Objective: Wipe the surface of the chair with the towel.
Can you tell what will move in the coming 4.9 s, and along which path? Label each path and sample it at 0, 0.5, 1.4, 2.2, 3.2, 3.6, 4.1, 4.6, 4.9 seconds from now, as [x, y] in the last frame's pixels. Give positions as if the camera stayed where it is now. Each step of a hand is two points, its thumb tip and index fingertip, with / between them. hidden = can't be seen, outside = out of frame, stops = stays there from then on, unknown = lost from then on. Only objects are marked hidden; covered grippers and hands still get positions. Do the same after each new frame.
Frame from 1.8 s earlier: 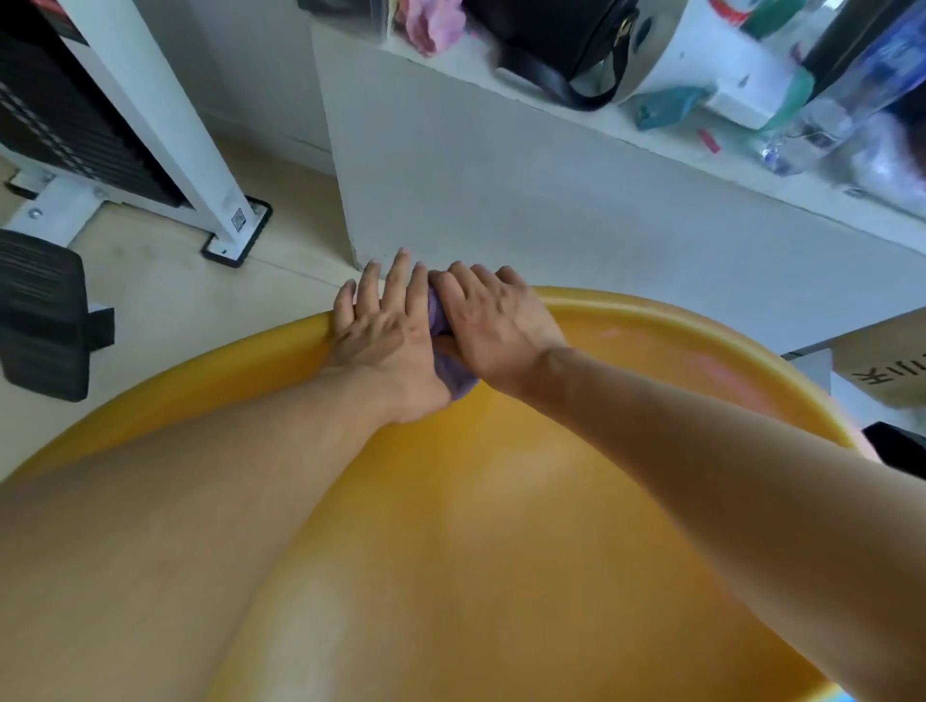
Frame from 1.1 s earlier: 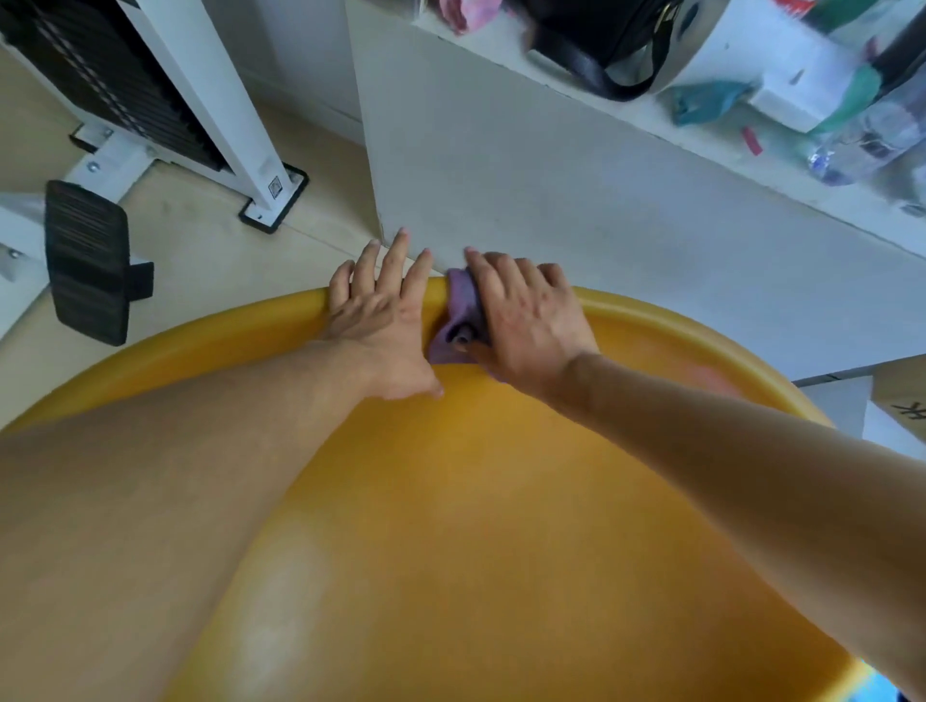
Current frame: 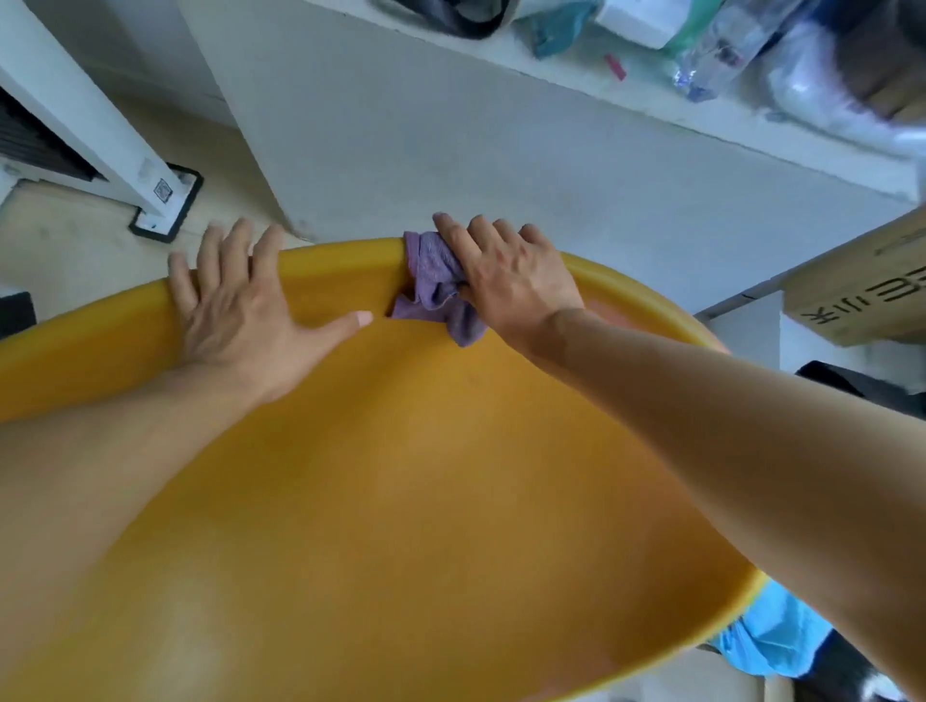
purple towel: [438, 287] [688, 381] [723, 433] [721, 401] [707, 521] [644, 474] [633, 512] [618, 480] [503, 297]
left hand: [370, 308]/[272, 215] [582, 351]/[606, 215] [580, 369]/[608, 223] [581, 365]/[608, 227] outside/[561, 614] [615, 693]/[558, 606] [610, 654]/[543, 577] [604, 626]/[529, 559] [559, 570]/[486, 509]
right hand: [467, 295]/[451, 207] [696, 394]/[731, 320] [719, 446]/[760, 391] [715, 427]/[751, 357] [727, 584]/[702, 523] [658, 519]/[611, 466] [661, 549]/[621, 514] [658, 528]/[612, 493] [545, 349]/[497, 312]

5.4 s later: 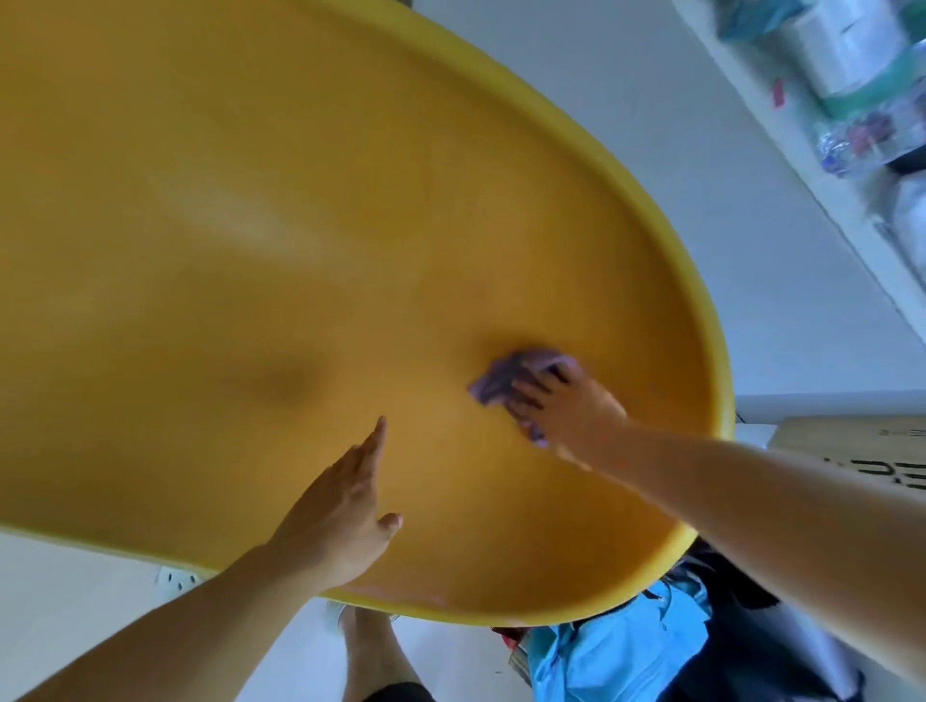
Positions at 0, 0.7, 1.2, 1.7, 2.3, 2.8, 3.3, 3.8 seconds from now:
purple towel: [518, 382] [493, 401] [383, 463] [510, 234] [459, 302] [347, 401] [337, 414] [382, 239]
left hand: [410, 504]/[379, 404] [384, 510]/[364, 423] [381, 509]/[367, 427] [398, 470]/[382, 388] [339, 493]/[324, 412] [301, 520]/[263, 403] [298, 539]/[265, 410] [262, 366]/[261, 285]
right hand: [525, 437]/[505, 416] [540, 406]/[522, 374] [402, 520]/[392, 490] [531, 300]/[514, 249] [470, 337]/[457, 295] [359, 446]/[347, 407] [364, 446]/[336, 412] [381, 303]/[379, 256]

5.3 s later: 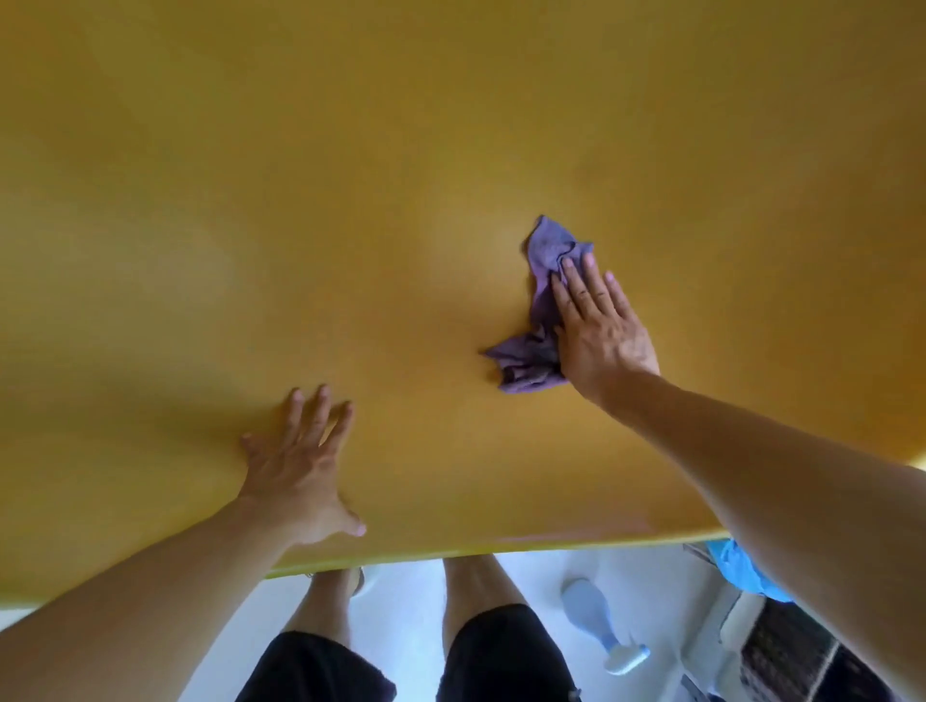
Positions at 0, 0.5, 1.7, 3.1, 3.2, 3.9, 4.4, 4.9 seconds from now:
purple towel: [544, 307] [468, 461] [767, 498] [899, 464] [848, 497] [830, 485] [538, 506] [697, 502]
left hand: [370, 528]/[348, 393] [377, 517]/[357, 404] [588, 527]/[604, 452] [882, 369]/outside [877, 368]/outside [492, 570]/[555, 452] [416, 579]/[486, 452] [414, 575]/[494, 455]
right hand: [568, 325]/[568, 274] [444, 501]/[458, 466] [775, 531]/[809, 471] [869, 467]/outside [813, 492]/[920, 512] [775, 500]/[846, 470] [510, 554]/[520, 509] [651, 530]/[656, 501]

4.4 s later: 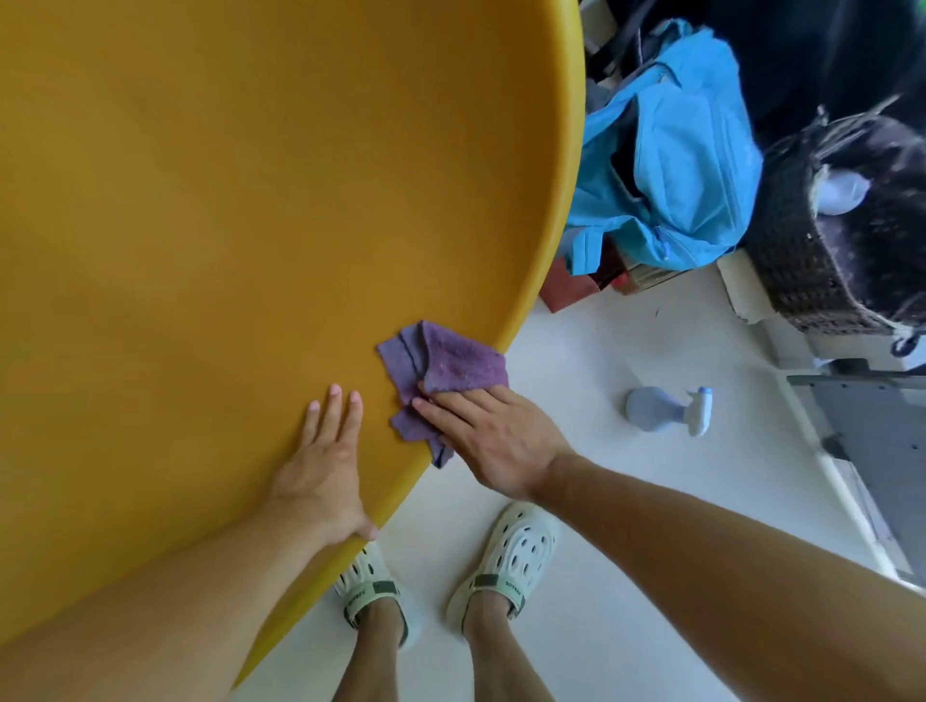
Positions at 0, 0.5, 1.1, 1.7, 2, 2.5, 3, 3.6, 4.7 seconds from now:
purple towel: [437, 379] [519, 238] [377, 443] [260, 559] [260, 554] outside [215, 621] outside outside
left hand: [394, 531]/[350, 385] [391, 529]/[354, 381] [319, 627]/[251, 509] [169, 693]/[126, 616] outside outside outside outside outside
right hand: [456, 436]/[423, 397] [513, 299]/[500, 274] [418, 480]/[381, 456] [252, 625]/[248, 585] [252, 606]/[275, 541] outside [166, 687]/[206, 608] outside outside

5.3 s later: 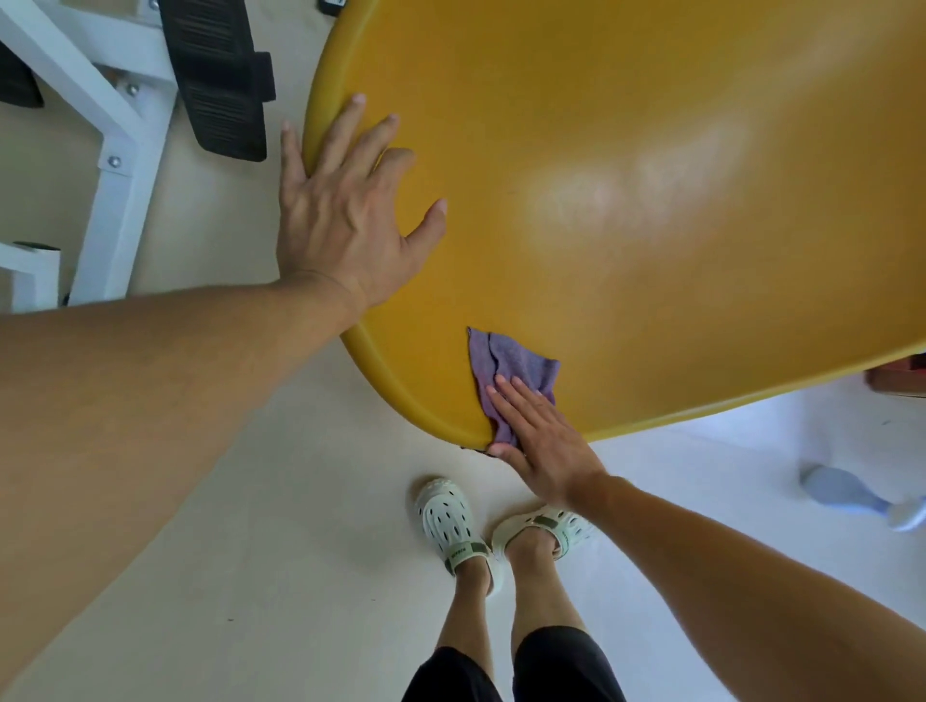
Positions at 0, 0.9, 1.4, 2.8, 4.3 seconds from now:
purple towel: [509, 376] [498, 378] [680, 365] [380, 339] outside
left hand: [439, 195]/[400, 157] [437, 195]/[391, 149] [447, 207]/[396, 146] [358, 104]/[324, 63] outside
right hand: [492, 444]/[495, 388] [493, 407]/[484, 374] [635, 394]/[641, 364] [343, 343]/[397, 295] outside/[402, 10]

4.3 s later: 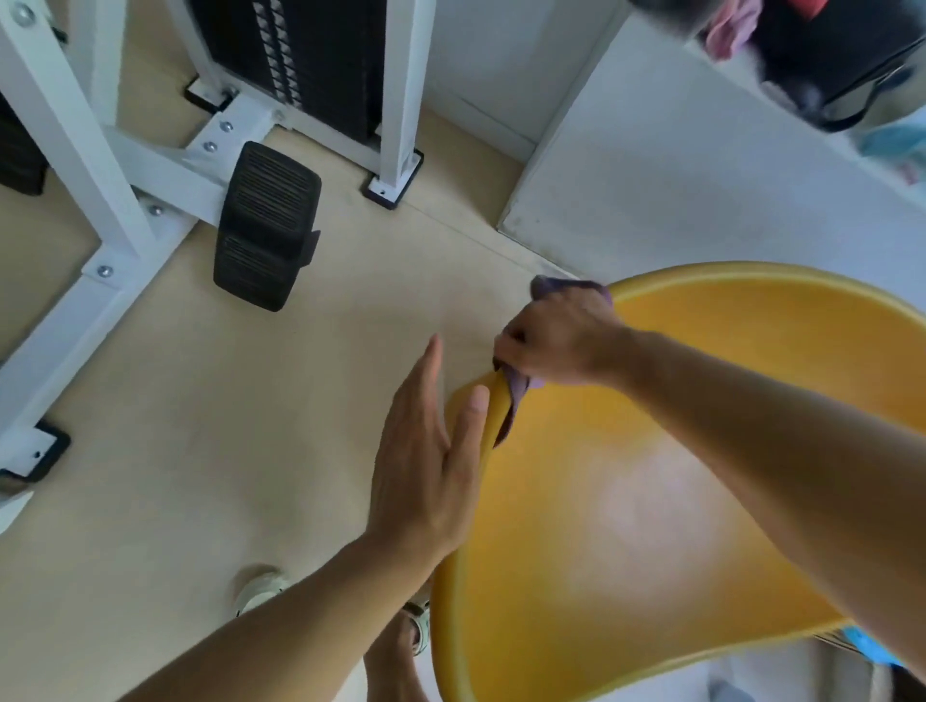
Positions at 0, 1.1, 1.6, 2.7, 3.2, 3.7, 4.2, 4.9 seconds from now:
purple towel: [535, 340] [641, 280] [626, 279] [628, 290] [647, 305] [648, 289] [648, 273] [694, 231]
left hand: [476, 388]/[439, 328] [603, 296]/[558, 241] [616, 297]/[565, 262] [613, 316]/[591, 271] [580, 194]/[547, 198] [608, 206]/[583, 213] [608, 203]/[589, 209] [567, 206]/[556, 223]
right hand: [498, 330]/[526, 351] [619, 245]/[628, 285] [616, 237]/[617, 279] [590, 258]/[609, 293] [604, 236]/[593, 259] unknown

